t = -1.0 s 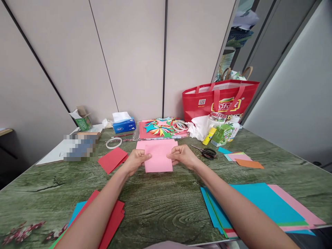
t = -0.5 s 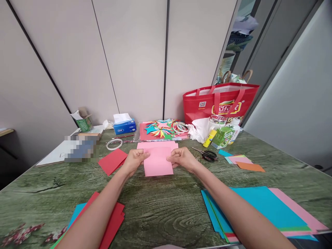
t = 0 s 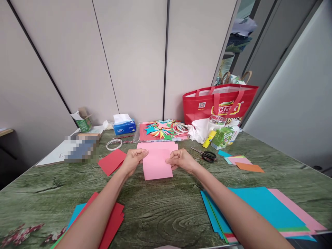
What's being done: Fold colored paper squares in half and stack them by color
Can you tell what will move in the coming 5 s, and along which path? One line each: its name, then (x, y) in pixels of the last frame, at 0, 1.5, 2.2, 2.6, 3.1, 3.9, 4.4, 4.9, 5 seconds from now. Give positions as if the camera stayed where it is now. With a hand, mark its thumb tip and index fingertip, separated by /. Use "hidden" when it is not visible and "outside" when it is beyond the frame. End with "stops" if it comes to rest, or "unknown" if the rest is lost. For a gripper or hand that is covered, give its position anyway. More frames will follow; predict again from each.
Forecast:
pink paper sheet: (157, 165) (162, 152) (164, 156) (163, 158) (164, 155) (145, 141) (134, 151) (123, 160) (125, 159)
left hand: (150, 153)/(149, 158) (155, 155)/(155, 160) (155, 160)/(160, 154) (158, 162)/(162, 161) (154, 158)/(157, 157) (134, 143)/(134, 144) unknown
right hand: (166, 164)/(170, 162) (171, 153)/(174, 153) (167, 157)/(165, 149) (168, 157)/(164, 159) (174, 150)/(172, 147) (172, 154)/(169, 148) (171, 159)/(169, 155) (172, 160)/(170, 157) (172, 159)/(170, 159)

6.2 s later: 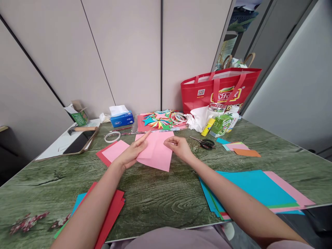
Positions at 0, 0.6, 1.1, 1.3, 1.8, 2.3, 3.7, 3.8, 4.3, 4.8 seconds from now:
left hand: (149, 142)/(153, 134) (155, 144)/(151, 128) (151, 144)/(150, 139) (151, 144)/(149, 140) (152, 145)/(150, 141) (156, 151)/(155, 144) (153, 149)/(151, 144) stops
right hand: (164, 143)/(165, 143) (163, 146)/(166, 136) (164, 144)/(166, 141) (163, 145)/(165, 142) (164, 143)/(165, 143) (165, 141)/(166, 142) (160, 151)/(164, 155) stops

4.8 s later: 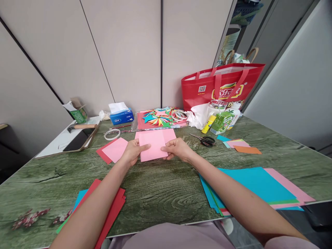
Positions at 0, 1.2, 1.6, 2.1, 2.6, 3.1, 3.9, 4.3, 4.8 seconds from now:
pink paper sheet: (153, 147) (154, 145) (154, 145) (153, 148) (153, 150) (158, 142) (160, 138) stops
left hand: (152, 146)/(151, 141) (152, 144)/(152, 143) (148, 141)/(148, 144) (148, 139)/(148, 142) (146, 137)/(146, 141) (149, 141)/(149, 147) (153, 142)/(154, 147) (155, 144)/(158, 142) (154, 143)/(154, 146)
right hand: (160, 149)/(165, 152) (164, 142)/(166, 144) (164, 141)/(166, 143) (164, 144)/(166, 145) (163, 146)/(165, 146) (166, 140)/(167, 142) (168, 136)/(170, 138) stops

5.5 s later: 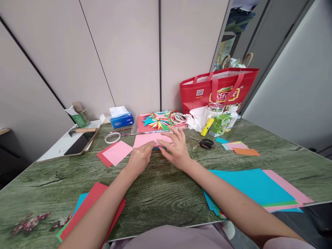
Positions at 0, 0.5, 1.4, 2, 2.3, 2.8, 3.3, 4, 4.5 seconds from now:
pink paper sheet: (160, 143) (159, 143) (129, 152) (111, 157) stops
pink paper sheet: (145, 139) (145, 139) (145, 139) (152, 136) (148, 140) (150, 144) (155, 148) stops
right hand: (163, 147)/(159, 142) (167, 143)/(162, 143) (168, 147)/(166, 147) (171, 141)/(167, 140) (165, 145)/(160, 146) (167, 148)/(160, 150) (161, 148)/(163, 142) (162, 146)/(164, 143) (162, 145)/(164, 145)

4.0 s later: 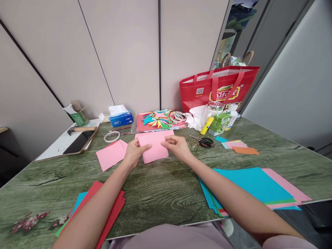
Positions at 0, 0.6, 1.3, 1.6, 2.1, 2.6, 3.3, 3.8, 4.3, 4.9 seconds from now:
left hand: (153, 145)/(150, 138) (153, 146)/(150, 139) (153, 147)/(150, 140) (153, 147)/(150, 140) (153, 147)/(150, 140) (153, 145)/(151, 141) (152, 144)/(150, 141) (151, 144)/(149, 146) (150, 143)/(150, 144) (149, 142)/(147, 147)

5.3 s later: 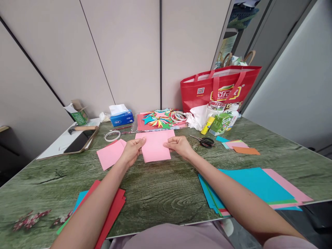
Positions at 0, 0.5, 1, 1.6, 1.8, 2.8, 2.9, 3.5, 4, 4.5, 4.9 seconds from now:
pink paper sheet: (156, 149) (155, 149) (153, 150) (156, 144) (156, 144) (158, 140) (158, 140) (156, 143) (157, 147) (161, 142) (160, 142)
left hand: (148, 139)/(149, 144) (147, 139)/(147, 145) (144, 138)/(146, 145) (151, 145)/(153, 149) (150, 145)/(152, 149) (153, 146)/(154, 150) (153, 147)/(155, 150) (149, 144)/(153, 143) (153, 151)/(160, 149) (149, 148)/(157, 144) (150, 147)/(155, 141)
right hand: (163, 145)/(166, 144) (163, 147)/(166, 144) (161, 149)/(165, 146) (164, 143)/(166, 141) (164, 143)/(166, 141) (167, 139)/(168, 137) (167, 139)/(168, 138) (166, 140)/(171, 126) (162, 148)/(158, 149) (169, 139)/(166, 138) (166, 143)/(165, 134)

